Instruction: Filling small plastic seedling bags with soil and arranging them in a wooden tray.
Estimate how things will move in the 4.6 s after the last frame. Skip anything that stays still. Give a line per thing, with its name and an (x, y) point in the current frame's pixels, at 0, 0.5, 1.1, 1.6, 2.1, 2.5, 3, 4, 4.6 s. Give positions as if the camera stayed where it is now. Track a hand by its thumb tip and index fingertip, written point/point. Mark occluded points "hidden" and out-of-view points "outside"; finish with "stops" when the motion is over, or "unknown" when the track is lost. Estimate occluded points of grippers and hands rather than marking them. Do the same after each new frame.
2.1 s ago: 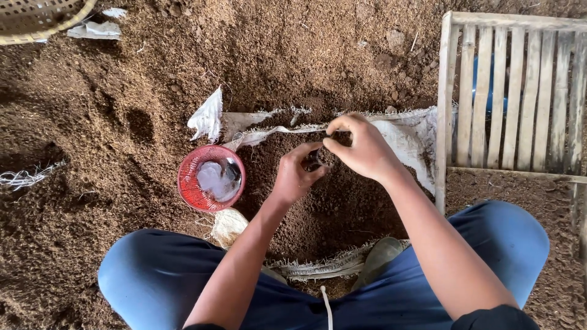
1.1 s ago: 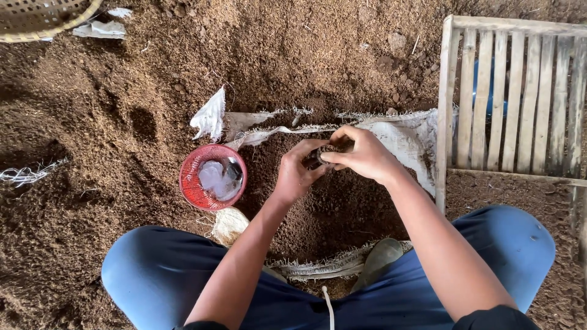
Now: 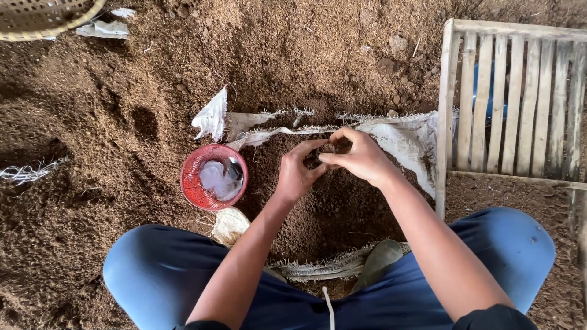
small plastic seedling bag: (321, 155) (311, 153) (312, 154) (330, 159) (337, 162) (337, 161) (334, 161) (332, 155) (334, 156)
left hand: (331, 163)/(325, 141) (320, 160)/(313, 140) (324, 162)/(317, 141) (341, 170)/(336, 146) (346, 172)/(340, 150) (348, 171)/(342, 148) (347, 172)/(341, 148) (339, 168)/(329, 145) (342, 165)/(334, 145)
right hand: (323, 154)/(331, 145) (333, 136)/(332, 139) (316, 195)/(324, 186) (376, 99)/(376, 120) (377, 87)/(371, 119) (380, 88)/(367, 119) (381, 89)/(370, 121) (324, 170)/(330, 132) (331, 134)/(331, 133)

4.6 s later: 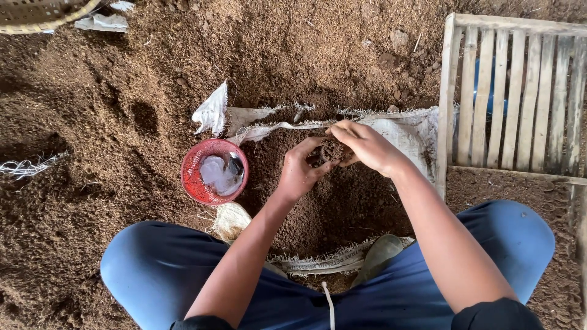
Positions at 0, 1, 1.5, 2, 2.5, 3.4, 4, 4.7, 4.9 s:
small plastic seedling bag: (330, 151) (329, 149) (328, 148) (326, 150) (325, 152) (322, 146) (322, 141) (339, 136) (334, 130)
left hand: (337, 161)/(330, 141) (337, 158)/(329, 136) (332, 157)/(327, 136) (337, 158)/(330, 136) (338, 159)/(330, 139) (334, 153)/(325, 130) (331, 149)/(322, 127) (296, 120)/(305, 116) (300, 131)/(306, 127)
right hand: (328, 129)/(327, 129) (328, 132)/(326, 129) (319, 148)/(327, 131) (323, 140)/(324, 131) (323, 134)/(324, 134) (328, 134)/(332, 127) (326, 154)/(323, 128) (329, 150)/(336, 126) (321, 144)/(334, 118)

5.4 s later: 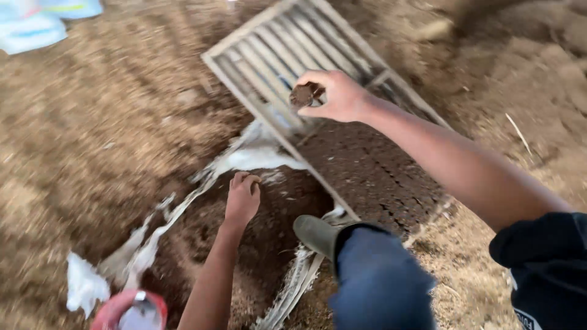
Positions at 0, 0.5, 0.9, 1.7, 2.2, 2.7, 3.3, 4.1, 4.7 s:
small plastic seedling bag: (304, 95) (439, 110) (425, 120) (421, 122) (418, 127) (419, 127) (417, 128) (426, 123) hidden
left hand: (255, 186)/(260, 183) (321, 155)/(325, 153) (325, 155)/(330, 153) (328, 152)/(335, 152) (329, 153)/(336, 152) (329, 153)/(335, 152) (330, 155)/(336, 154) (327, 156)/(319, 159) (193, 230)/(189, 215)
right hand: (300, 113)/(298, 88) (434, 121)/(436, 106) (423, 131)/(422, 118) (419, 124)/(414, 121) (418, 124)/(413, 127) (417, 126)/(415, 135) (418, 125)/(413, 127) (440, 105)/(440, 110) (265, 105)/(252, 104)

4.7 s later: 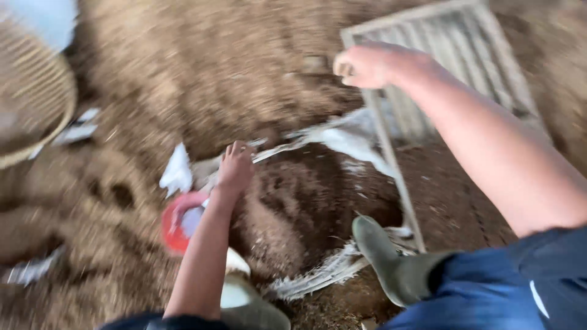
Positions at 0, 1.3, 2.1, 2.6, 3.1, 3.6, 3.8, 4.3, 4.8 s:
small plastic seedling bag: hidden hidden (250, 206) (281, 195) (280, 186) (285, 190) stops
left hand: (252, 166)/(254, 154) (227, 229)/(225, 226) (221, 238)/(222, 235) (235, 206)/(236, 205) (276, 191)/(280, 189) (283, 198)/(284, 198) (281, 198)/(281, 200) (280, 195)/(284, 197) (279, 191)/(282, 200)
right hand: (350, 81)/(340, 77) (261, 215)/(260, 212) (249, 213)/(251, 211) (283, 196)/(284, 192) (286, 189)/(287, 186) (287, 192)/(290, 190) stops

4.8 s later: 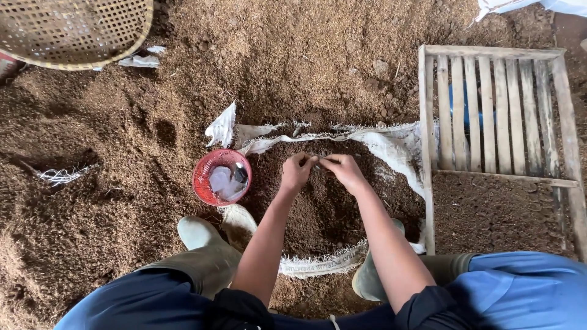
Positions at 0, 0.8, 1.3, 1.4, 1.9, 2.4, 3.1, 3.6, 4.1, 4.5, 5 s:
small plastic seedling bag: (316, 160) (311, 155) (309, 155) (308, 155) (307, 153) (306, 152) (306, 151) (307, 153) (307, 158) (302, 163) (304, 171)
left hand: (315, 156)/(313, 166) (312, 157)/(310, 159) (307, 160)/(306, 156) (308, 160)/(307, 156) (307, 157)/(306, 155) (309, 159)/(310, 153) (302, 157)/(305, 155) (304, 159)/(305, 156) (301, 160)/(303, 160) (301, 165)/(301, 160) (300, 175)/(300, 169)
right hand: (322, 162)/(322, 163) (311, 165)/(313, 159) (309, 158)/(313, 155) (308, 158)/(311, 155) (315, 155)/(317, 153) (308, 157)/(313, 152) (315, 156)/(315, 152) (310, 162)/(309, 158) (306, 167)/(305, 165) (308, 169)/(308, 172) (308, 196)/(312, 195)

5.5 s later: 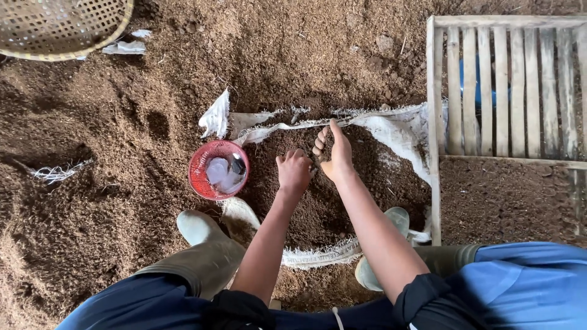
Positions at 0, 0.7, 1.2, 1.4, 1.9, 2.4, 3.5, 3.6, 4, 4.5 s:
right hand: (334, 117)/(326, 135) (332, 123)/(326, 135) (315, 180)/(318, 177) (304, 167)/(307, 161) (308, 165)/(308, 160) (312, 196)/(330, 187) (305, 168)/(309, 155) (306, 174)/(309, 163) (314, 167)/(310, 162) (323, 208)/(322, 191)

